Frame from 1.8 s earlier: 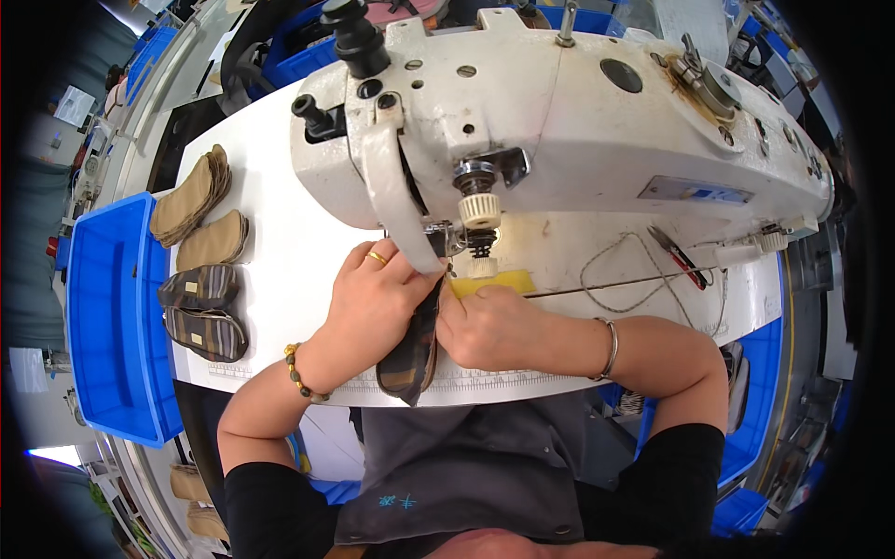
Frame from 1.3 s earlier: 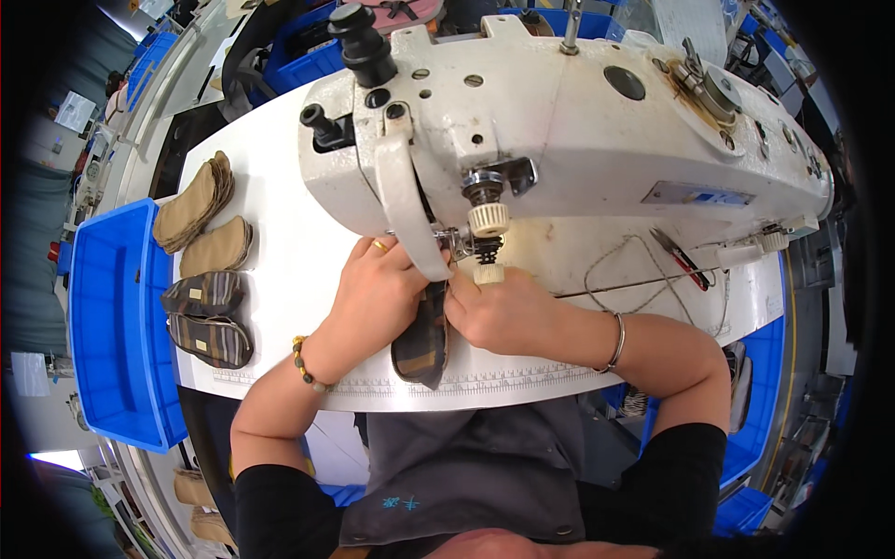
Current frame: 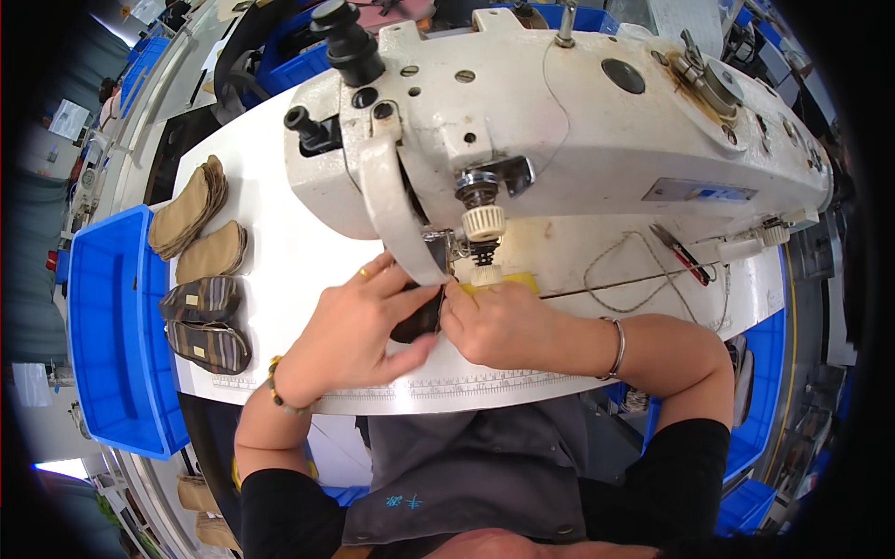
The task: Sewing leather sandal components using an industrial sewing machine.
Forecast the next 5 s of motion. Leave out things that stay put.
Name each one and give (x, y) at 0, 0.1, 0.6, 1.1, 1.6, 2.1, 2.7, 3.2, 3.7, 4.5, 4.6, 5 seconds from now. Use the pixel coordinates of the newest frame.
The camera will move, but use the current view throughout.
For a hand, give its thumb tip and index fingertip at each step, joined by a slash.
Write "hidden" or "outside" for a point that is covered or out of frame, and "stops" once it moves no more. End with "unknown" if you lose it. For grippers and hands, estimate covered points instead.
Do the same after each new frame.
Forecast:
striped fabric slipper with tan lining: (420, 300) (419, 296) (407, 286) (415, 279) (422, 256) (423, 253) (429, 250) (426, 256) (424, 280) (420, 280) (426, 281) (433, 270)
left hand: (412, 324)/(436, 287) (410, 340)/(432, 301) (416, 328)/(439, 302) (420, 320)/(442, 298) (413, 293)/(433, 267) (425, 280)/(423, 270) (426, 271)/(415, 267) (421, 287)/(423, 274) (428, 302)/(435, 271) (418, 288)/(430, 272) (421, 295)/(430, 279) (425, 285)/(436, 268)
right hand: (464, 326)/(460, 305) (465, 328)/(459, 307) (464, 350)/(457, 332) (463, 347)/(462, 335) (465, 309)/(461, 296) (455, 275)/(469, 268) (470, 277)/(461, 266) (461, 271)/(458, 261) (466, 292)/(458, 280) (465, 315)/(473, 314) (467, 320)/(475, 318) (473, 313)/(468, 297)

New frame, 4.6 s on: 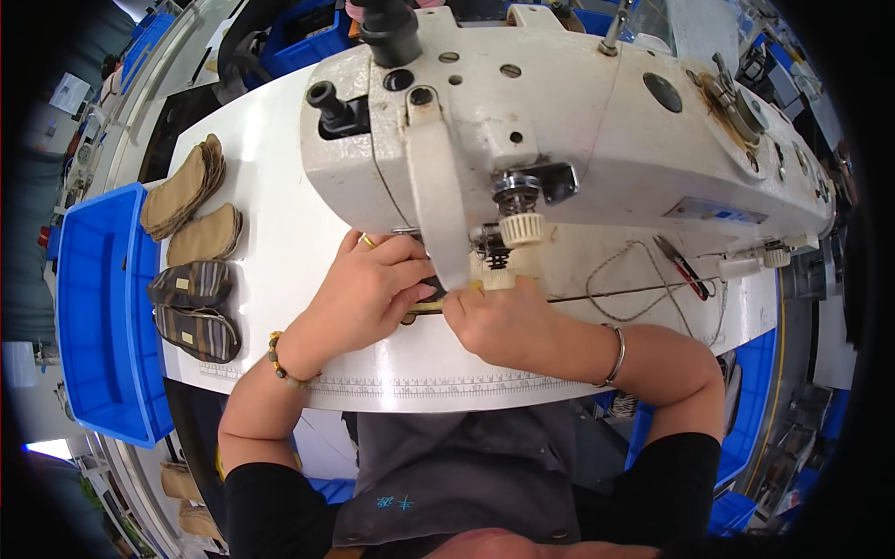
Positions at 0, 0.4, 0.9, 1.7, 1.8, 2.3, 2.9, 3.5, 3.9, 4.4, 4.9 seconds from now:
striped fabric slipper with tan lining: (427, 277) (435, 266) (432, 254) (414, 244) (415, 244) (418, 246) (434, 258) (426, 263) (429, 265) (430, 263) (427, 255)
left hand: (421, 291)/(431, 275) (425, 281)/(438, 265) (424, 257)/(432, 241) (413, 267)/(377, 198) (421, 269)/(388, 196) (415, 261)/(398, 228) (421, 270)/(423, 250) (423, 265)/(429, 246) (423, 268)/(428, 252) (427, 268)/(430, 253) (423, 257)/(425, 244)
right hand: (466, 319)/(474, 318) (472, 313)/(468, 295) (470, 288)/(457, 262) (468, 268)/(461, 262) (467, 271)/(460, 263) (475, 269)/(462, 263) (474, 284)/(459, 260) (495, 278)/(502, 276) (469, 301)/(478, 294) (479, 298)/(480, 295) (476, 293)/(479, 292)

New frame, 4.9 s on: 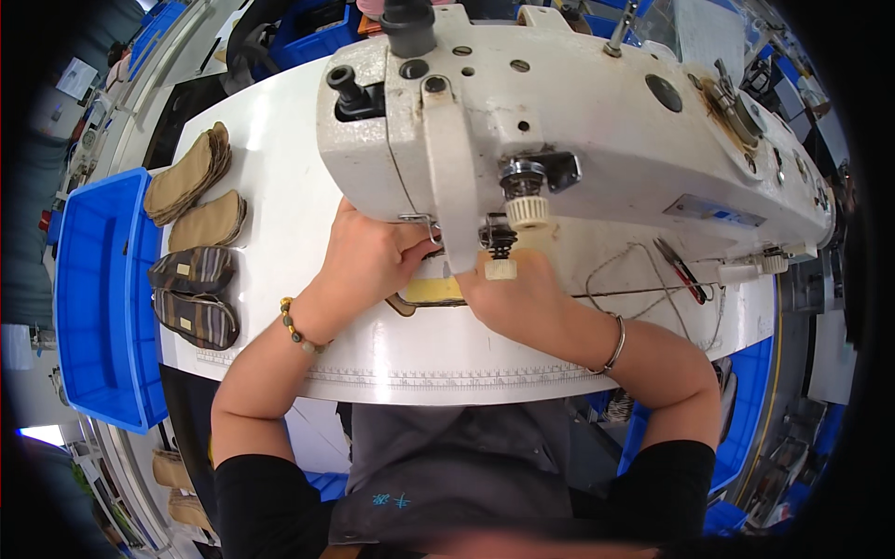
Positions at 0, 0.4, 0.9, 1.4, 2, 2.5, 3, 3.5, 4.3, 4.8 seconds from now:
striped fabric slipper with tan lining: (431, 249) (401, 234) (404, 242) (388, 229) (367, 213) (359, 221) (360, 239) (360, 253) (388, 256) (382, 261)
left hand: (427, 251)/(428, 238) (415, 236)/(426, 221) (422, 239)/(425, 216) (429, 238)/(423, 209) (436, 239)/(429, 200) (439, 228)/(432, 191) (442, 227)/(437, 197) (433, 233)/(428, 206) (369, 267)/(390, 239) (374, 209)/(385, 198)
right hand: (477, 289)/(481, 288) (465, 291)/(466, 285) (465, 287)/(460, 278) (467, 289)/(467, 283) (467, 289)/(470, 286) (464, 275)/(440, 249) (466, 280)/(451, 258) (467, 293)/(468, 287) (444, 269)/(455, 264) (460, 288)/(455, 274)

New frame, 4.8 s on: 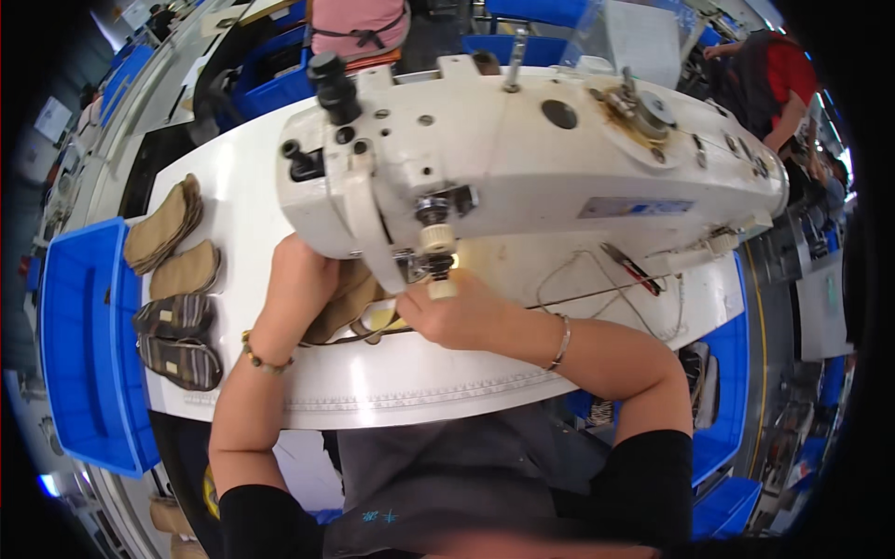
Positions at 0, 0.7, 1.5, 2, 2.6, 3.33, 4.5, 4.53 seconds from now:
striped fabric slipper with tan lining: (344, 298) (322, 298) (316, 293) (317, 295) (317, 302) (334, 335) (373, 347) (373, 347)
left hand: (332, 251)/(341, 240) (377, 300)/(387, 286) (370, 297)/(388, 285) (377, 291)/(396, 278) (372, 300)/(382, 288) (367, 295)/(372, 289) (372, 300)/(379, 287) (371, 300)/(380, 285)
right hand: (418, 315)/(412, 303) (424, 310)/(411, 292) (428, 314)/(414, 298) (428, 318)/(415, 300) (428, 313)/(420, 295) (425, 313)/(431, 309) (420, 347)/(424, 335) (422, 349)/(427, 337)

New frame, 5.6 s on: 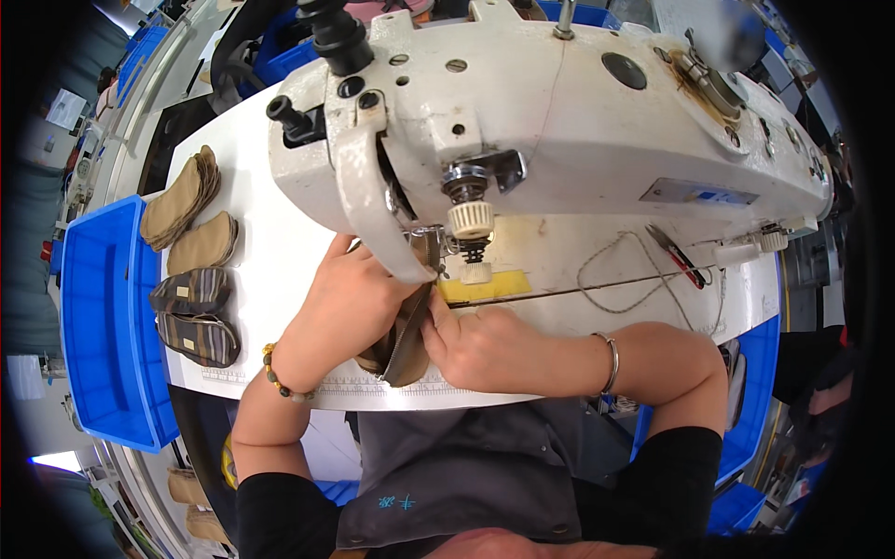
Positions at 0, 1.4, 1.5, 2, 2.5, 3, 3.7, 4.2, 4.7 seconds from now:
striped fabric slipper with tan lining: (406, 324) (401, 393) (426, 414) (455, 437) (438, 460) (424, 435) (433, 449) (422, 478) (350, 461)
left hand: (405, 293)/(420, 274) (375, 344)/(362, 321) (407, 382)/(379, 356) (446, 452)/(436, 419) (426, 452)/(426, 446) (400, 405)/(397, 409) (401, 407)/(415, 400) (392, 418)/(409, 410) (377, 422)/(401, 411)
right hand: (452, 338)/(457, 328) (415, 347)/(415, 336) (443, 361)/(443, 355) (437, 418)/(449, 409) (452, 451)/(469, 443) (469, 428)/(508, 423) (449, 417)/(465, 394) (442, 454)/(458, 444) (424, 418)/(433, 403)

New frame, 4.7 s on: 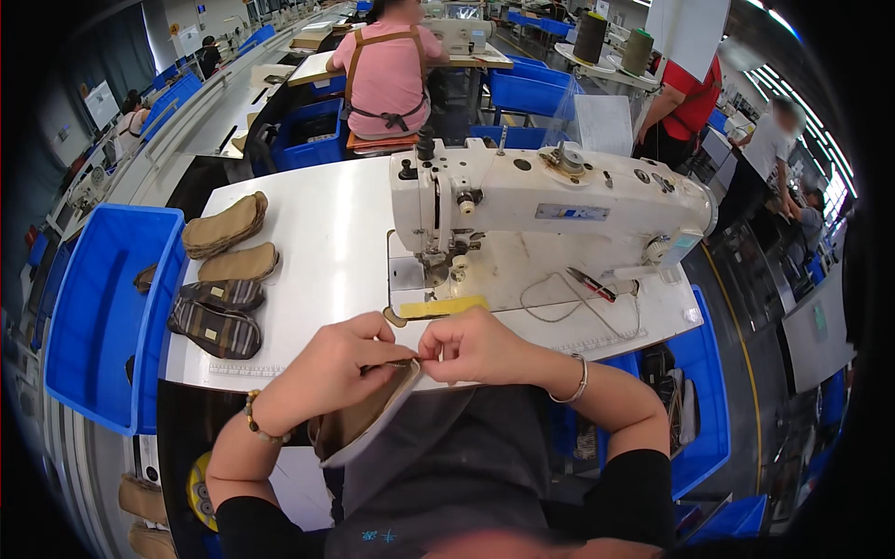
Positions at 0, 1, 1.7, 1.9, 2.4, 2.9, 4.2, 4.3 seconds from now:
striped fabric slipper with tan lining: (361, 412) (367, 287) stops
left hand: (390, 370)/(410, 355) (391, 300)/(403, 287) (402, 312)/(413, 298) (401, 315)/(416, 302) (402, 327)/(417, 304) (408, 315)/(418, 305) stops
right hand: (423, 370)/(428, 364) (439, 304)/(432, 297) (443, 308)/(439, 302) (445, 309)/(437, 300) (439, 319)/(432, 306) (435, 335)/(430, 303) (437, 337)/(427, 321) (439, 338)/(426, 320)

